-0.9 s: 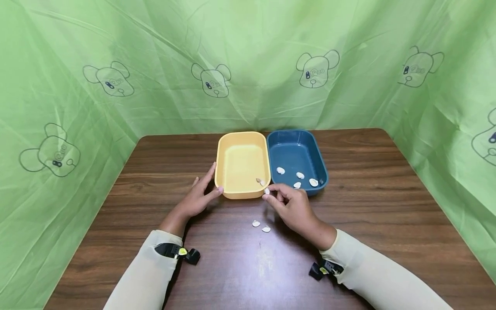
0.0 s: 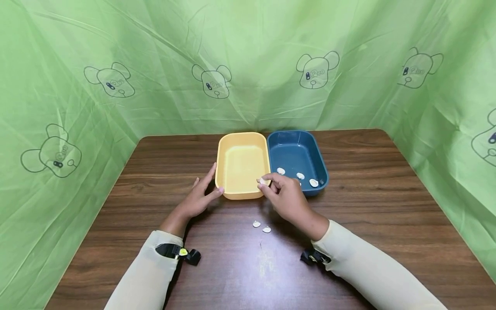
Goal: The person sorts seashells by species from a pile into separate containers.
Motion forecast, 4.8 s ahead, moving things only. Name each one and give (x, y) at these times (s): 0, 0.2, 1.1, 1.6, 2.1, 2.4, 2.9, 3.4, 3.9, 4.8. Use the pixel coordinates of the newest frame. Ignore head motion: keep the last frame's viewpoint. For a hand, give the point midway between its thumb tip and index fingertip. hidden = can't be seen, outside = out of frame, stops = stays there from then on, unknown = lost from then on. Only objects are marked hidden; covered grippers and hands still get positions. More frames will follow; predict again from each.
right hand: (258, 185) (255, 181) (255, 171) (259, 176) (260, 188) (263, 194) (265, 211) (265, 219) (266, 223) (266, 231)

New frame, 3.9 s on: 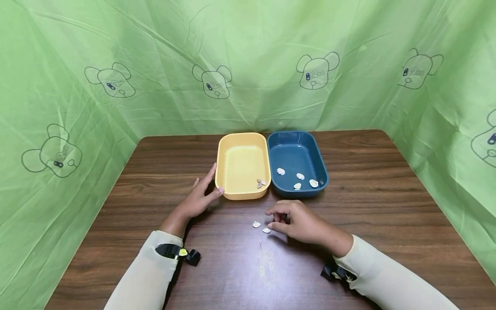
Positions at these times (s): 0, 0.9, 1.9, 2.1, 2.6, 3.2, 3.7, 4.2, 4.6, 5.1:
small white seashell: (267, 230) (267, 230) (267, 230) (268, 230) (267, 228) (267, 224) (267, 221) (266, 214) (266, 209) (264, 196)
right hand: (266, 223) (266, 231) (267, 235) (269, 234) (269, 233) (269, 228) (269, 224) (267, 218) (267, 212) (266, 200)

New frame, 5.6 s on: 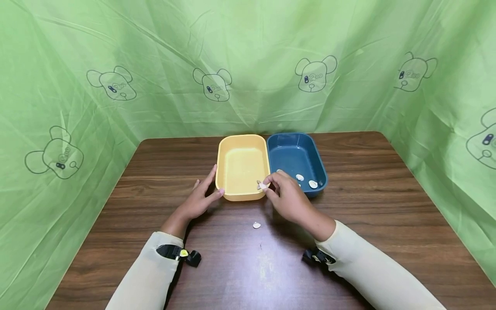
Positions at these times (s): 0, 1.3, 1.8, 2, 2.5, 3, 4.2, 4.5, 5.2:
right hand: (262, 189) (259, 168) (257, 176) (255, 180) (255, 193) (253, 210) (254, 225) stops

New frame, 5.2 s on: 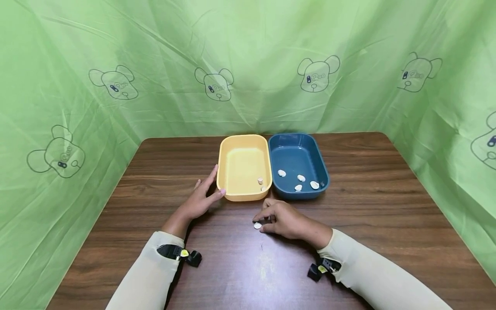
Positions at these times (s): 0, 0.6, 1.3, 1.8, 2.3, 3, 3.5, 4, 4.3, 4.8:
small white seashell: (257, 226) (255, 223) (255, 222) (254, 220) (254, 216) (252, 207) (253, 195) (255, 184) (255, 180) (254, 171)
right hand: (255, 228) (254, 227) (254, 226) (253, 225) (253, 221) (251, 211) (252, 198) (254, 187) (253, 181) (252, 172)

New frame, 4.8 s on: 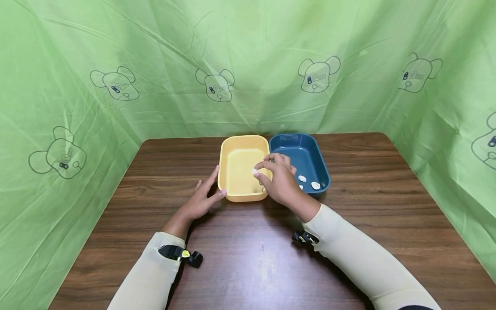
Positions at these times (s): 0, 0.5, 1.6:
right hand: (253, 173) (252, 167) (267, 169)

